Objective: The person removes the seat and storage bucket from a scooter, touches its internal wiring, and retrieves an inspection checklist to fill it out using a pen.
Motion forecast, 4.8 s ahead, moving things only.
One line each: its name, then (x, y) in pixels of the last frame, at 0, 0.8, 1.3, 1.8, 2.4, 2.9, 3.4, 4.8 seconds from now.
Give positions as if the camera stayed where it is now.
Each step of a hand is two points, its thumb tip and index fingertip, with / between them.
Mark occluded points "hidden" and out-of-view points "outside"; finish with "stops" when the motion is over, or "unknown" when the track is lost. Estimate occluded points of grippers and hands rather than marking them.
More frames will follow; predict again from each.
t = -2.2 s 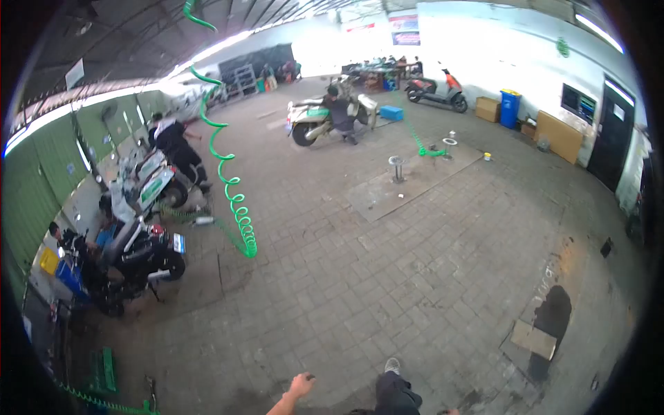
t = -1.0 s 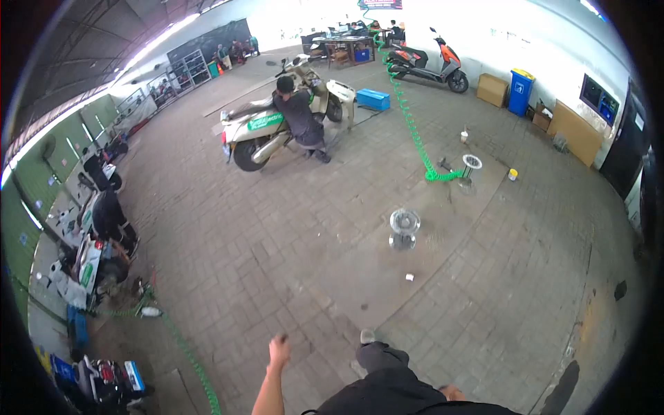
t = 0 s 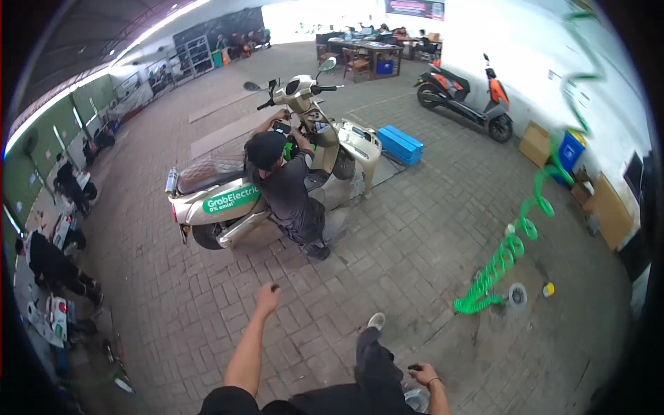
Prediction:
left hand: (279, 290)/(276, 287) (378, 190)/(373, 194) (419, 125)/(416, 127) (407, 127)/(405, 130) (391, 73)/(389, 75) (385, 80)/(383, 82) (379, 48)/(378, 48) (402, 44)/(402, 44)
right hand: (409, 373)/(408, 368) (491, 223)/(490, 225) (477, 158)/(476, 161) (463, 107)/(463, 109) (429, 87)/(432, 89) (409, 67)/(407, 68) (415, 74)/(415, 75) (422, 54)/(423, 55)

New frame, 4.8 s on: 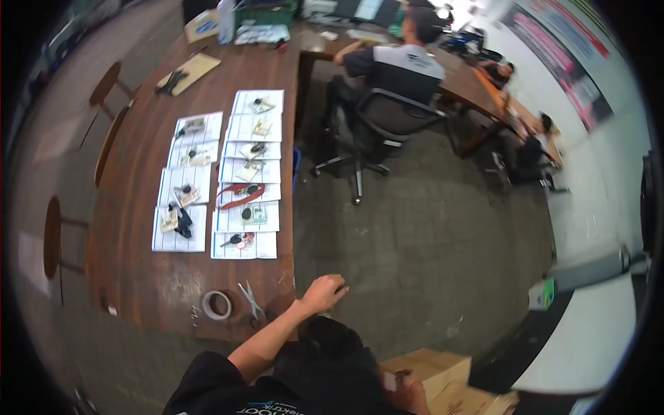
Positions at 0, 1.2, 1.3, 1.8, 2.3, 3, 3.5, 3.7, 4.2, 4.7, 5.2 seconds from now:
left hand: (345, 288)/(336, 288) (294, 64)/(286, 57) (294, 63)/(285, 58) (293, 61)/(284, 57) (292, 60)/(284, 57) (291, 61)/(283, 58) (290, 61)/(282, 56) (292, 58)/(285, 54) (359, 203)/(350, 198) (369, 406)/(367, 409) outside
right hand: (397, 372)/(396, 370) (412, 94)/(412, 96) (413, 97)/(413, 99) (415, 102)/(415, 104) (415, 101)/(415, 103) (414, 103)/(413, 104) (408, 98)/(408, 99) (403, 94)/(404, 96) (408, 103)/(410, 102) (331, 236)/(329, 232) outside

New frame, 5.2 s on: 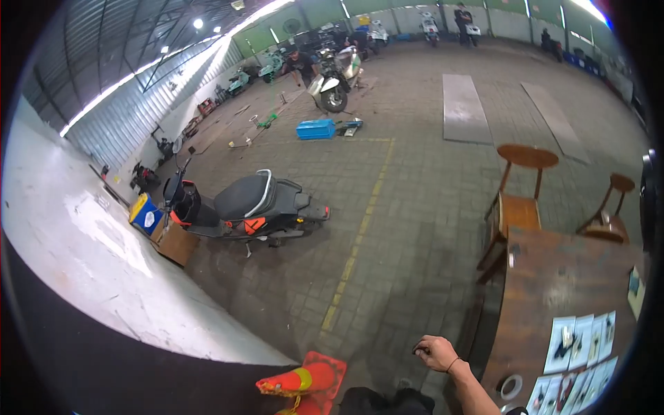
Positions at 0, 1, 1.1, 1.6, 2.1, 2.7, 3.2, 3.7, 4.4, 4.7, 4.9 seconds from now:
plastic drink cup with orange straw: (249, 142) (249, 142) (249, 142) (249, 142) (249, 142) (249, 142) (249, 142) (240, 123) (229, 93) (223, 85) (223, 82)
left hand: (315, 376)/(313, 373) (306, 189)/(304, 193) (309, 197)/(308, 201) (297, 170)/(296, 174) (261, 140)/(261, 145) (240, 134)/(240, 137) (237, 143)/(237, 146) (224, 133)/(224, 136) (222, 113)/(222, 114) stops
right hand: (419, 353)/(417, 352) (397, 177)/(398, 181) (388, 154)/(390, 156) (341, 124)/(342, 126) (304, 114)/(306, 115) (259, 117)/(260, 118) (247, 139)/(248, 136) (239, 122)/(241, 120) (228, 93)/(229, 91) (222, 85)/(222, 83) (222, 82)/(221, 81)

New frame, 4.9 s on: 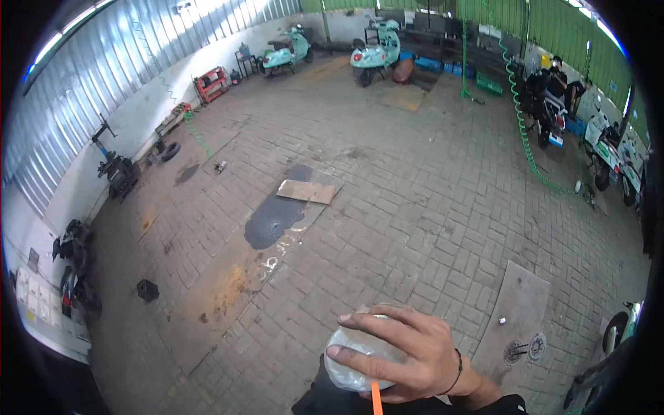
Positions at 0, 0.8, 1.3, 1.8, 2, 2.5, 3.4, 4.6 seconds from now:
plastic drink cup with orange straw: (360, 356) (387, 49) (396, 31) (408, 23) (410, 24) (418, 20) (426, 15) (430, 34)
left hand: (296, 396)/(292, 396) (332, 216)/(329, 220) (359, 90)/(357, 91) (377, 96)/(373, 99) (381, 95)/(378, 99) (403, 49)/(402, 49) (412, 49)/(411, 50) (422, 45)/(423, 46)
right hand: (350, 382)/(336, 347) (384, 59)/(383, 52) (393, 38)/(393, 33) (406, 28)/(406, 25) (409, 29)/(409, 26) (418, 25)/(418, 23) (426, 20)/(426, 18) (430, 33)/(432, 32)

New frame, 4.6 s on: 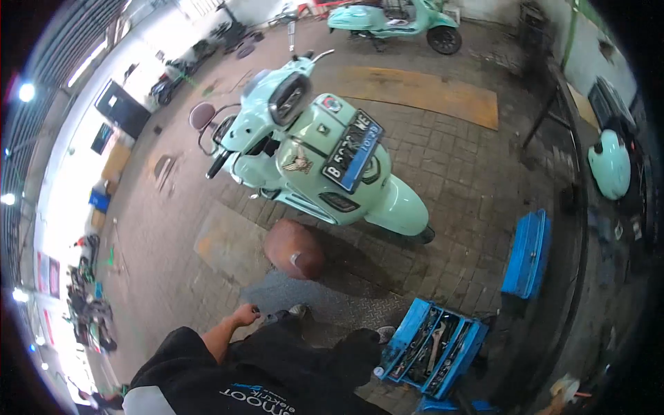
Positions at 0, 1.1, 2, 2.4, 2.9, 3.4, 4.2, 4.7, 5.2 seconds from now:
white and blue checklist sheet: hidden hidden (340, 135) (344, 139) (311, 128) (191, 127) (160, 126) (159, 146) (146, 176)
left hand: (260, 316)/(257, 313) (200, 295)/(203, 296) (189, 203)/(190, 205) (190, 192)/(191, 195) (197, 189)/(199, 189) (196, 121)/(205, 125) (156, 131)/(167, 118) (152, 145)/(160, 140) (147, 174)/(152, 171)
right hand: (571, 392)/(573, 399) (268, 245)/(271, 244) (335, 141)/(340, 132) (339, 145)/(341, 143) (303, 141)/(308, 132) (185, 136)/(186, 130) (166, 119)/(170, 119) (166, 143)/(170, 140) (147, 178)/(156, 169)

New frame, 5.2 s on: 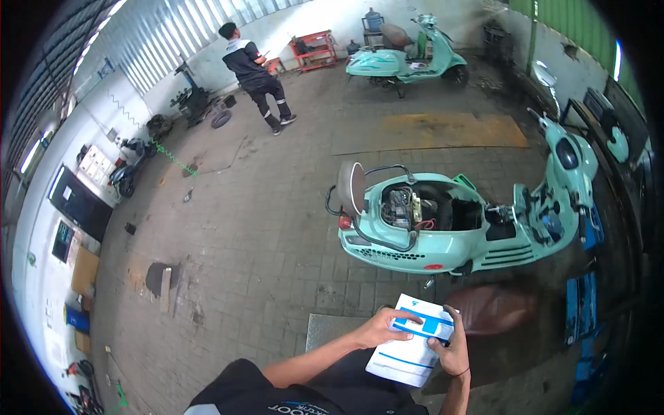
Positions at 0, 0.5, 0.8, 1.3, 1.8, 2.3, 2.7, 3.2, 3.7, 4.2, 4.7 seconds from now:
white and blue checklist sheet: (411, 340) (293, 325) (246, 317) (221, 257) (224, 221) (254, 159) (283, 118) (296, 163) (316, 232) (350, 341) (377, 405)
left hand: (411, 334)/(419, 321) (285, 314)/(284, 310) (239, 309)/(238, 306) (217, 251)/(216, 250) (220, 216)/(218, 215) (253, 156)/(253, 155) (286, 116)/(287, 115) (306, 161)/(315, 158) (316, 206)/(327, 207) (358, 356)/(366, 357) (391, 408)/(396, 406)
right hand: (428, 341)/(446, 308) (412, 350)/(419, 334) (322, 294)/(329, 289) (280, 241)/(285, 244) (274, 106)/(275, 108) (314, 149)/(317, 150) (304, 202)/(305, 208) (239, 239)/(241, 244) (228, 271)/(228, 275) (232, 335)/(234, 337) outside

